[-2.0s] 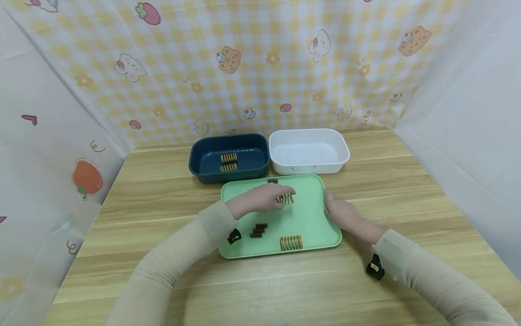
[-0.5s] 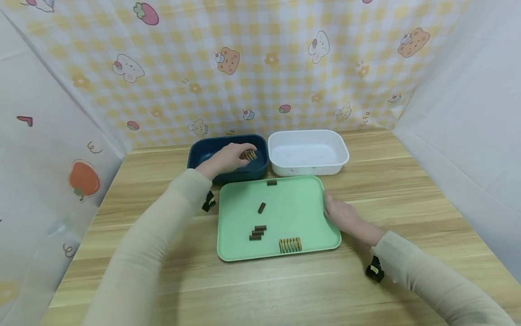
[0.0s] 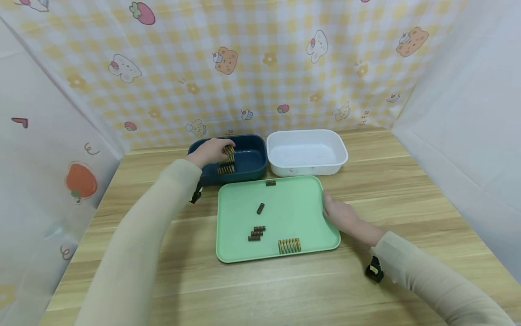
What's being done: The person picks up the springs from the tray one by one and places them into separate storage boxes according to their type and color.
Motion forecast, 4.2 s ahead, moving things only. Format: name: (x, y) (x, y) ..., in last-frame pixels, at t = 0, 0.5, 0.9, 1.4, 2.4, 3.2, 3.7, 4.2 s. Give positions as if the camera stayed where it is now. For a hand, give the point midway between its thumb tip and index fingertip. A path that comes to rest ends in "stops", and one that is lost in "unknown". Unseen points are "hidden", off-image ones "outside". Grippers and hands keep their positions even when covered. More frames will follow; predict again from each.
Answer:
large yellow spring: (227, 151) (218, 154) (215, 160) (212, 164) (208, 168) stops
left hand: (228, 151) (217, 154) (211, 160) (208, 165) (212, 155) (228, 169) (261, 202) (280, 223)

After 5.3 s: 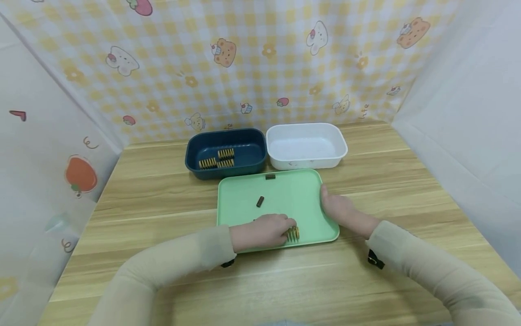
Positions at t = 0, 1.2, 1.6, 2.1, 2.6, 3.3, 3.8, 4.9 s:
large yellow spring: (291, 235) (290, 225) (286, 218) (262, 191) (249, 164) (241, 151) (241, 147) (249, 159)
left hand: (287, 234) (289, 227) (288, 218) (264, 190) (251, 164) (242, 152) (243, 150) (246, 157)

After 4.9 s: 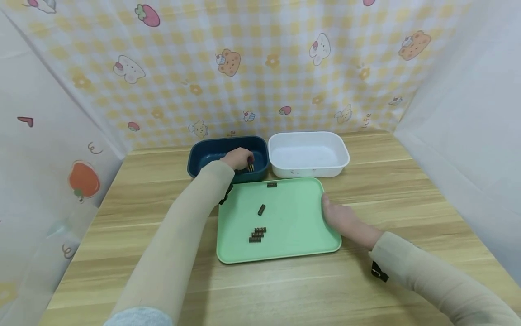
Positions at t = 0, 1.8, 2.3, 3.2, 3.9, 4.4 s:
left hand: (248, 163) (220, 198) (217, 195) (216, 204) (215, 204) (215, 198)

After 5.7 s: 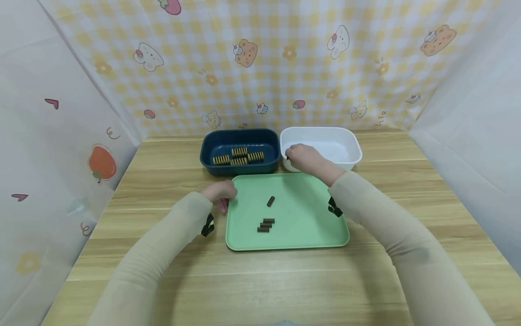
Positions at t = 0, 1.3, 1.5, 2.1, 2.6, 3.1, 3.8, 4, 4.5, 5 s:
small brown spring: (288, 158) (302, 149) (302, 150) (298, 153) (298, 158) hidden hidden hidden hidden hidden
small brown spring: (270, 201) (270, 201) (270, 201) (270, 201) (270, 201) (270, 201) (270, 201) (269, 206) (269, 205) (276, 187)
right hand: (289, 160) (299, 151) (299, 151) (295, 156) (295, 162) (294, 157) (265, 194) (265, 210) (267, 207) (273, 189)

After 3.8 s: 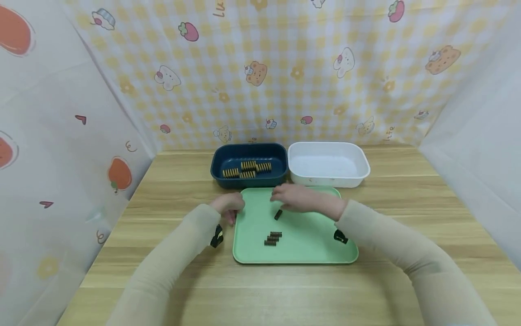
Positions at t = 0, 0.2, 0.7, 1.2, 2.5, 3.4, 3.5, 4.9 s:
small brown spring: (278, 215) (277, 217) (276, 216) (284, 198) (307, 164) (323, 163) (323, 163) (329, 169)
right hand: (273, 205) (272, 221) (275, 218) (280, 201) (305, 167) (321, 167) (321, 167) (317, 158)

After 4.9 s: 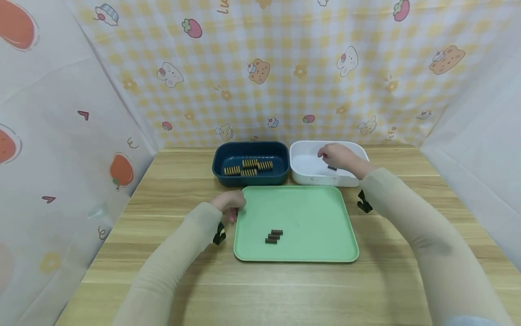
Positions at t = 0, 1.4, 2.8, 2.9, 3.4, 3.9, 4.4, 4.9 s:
small brown spring: (277, 232) (274, 233) (278, 216) (278, 213) (284, 196) (292, 183) (299, 173) (307, 164)
right hand: (319, 157) (271, 235) (277, 219) (278, 215) (281, 199) (289, 187) (296, 176) (303, 165)

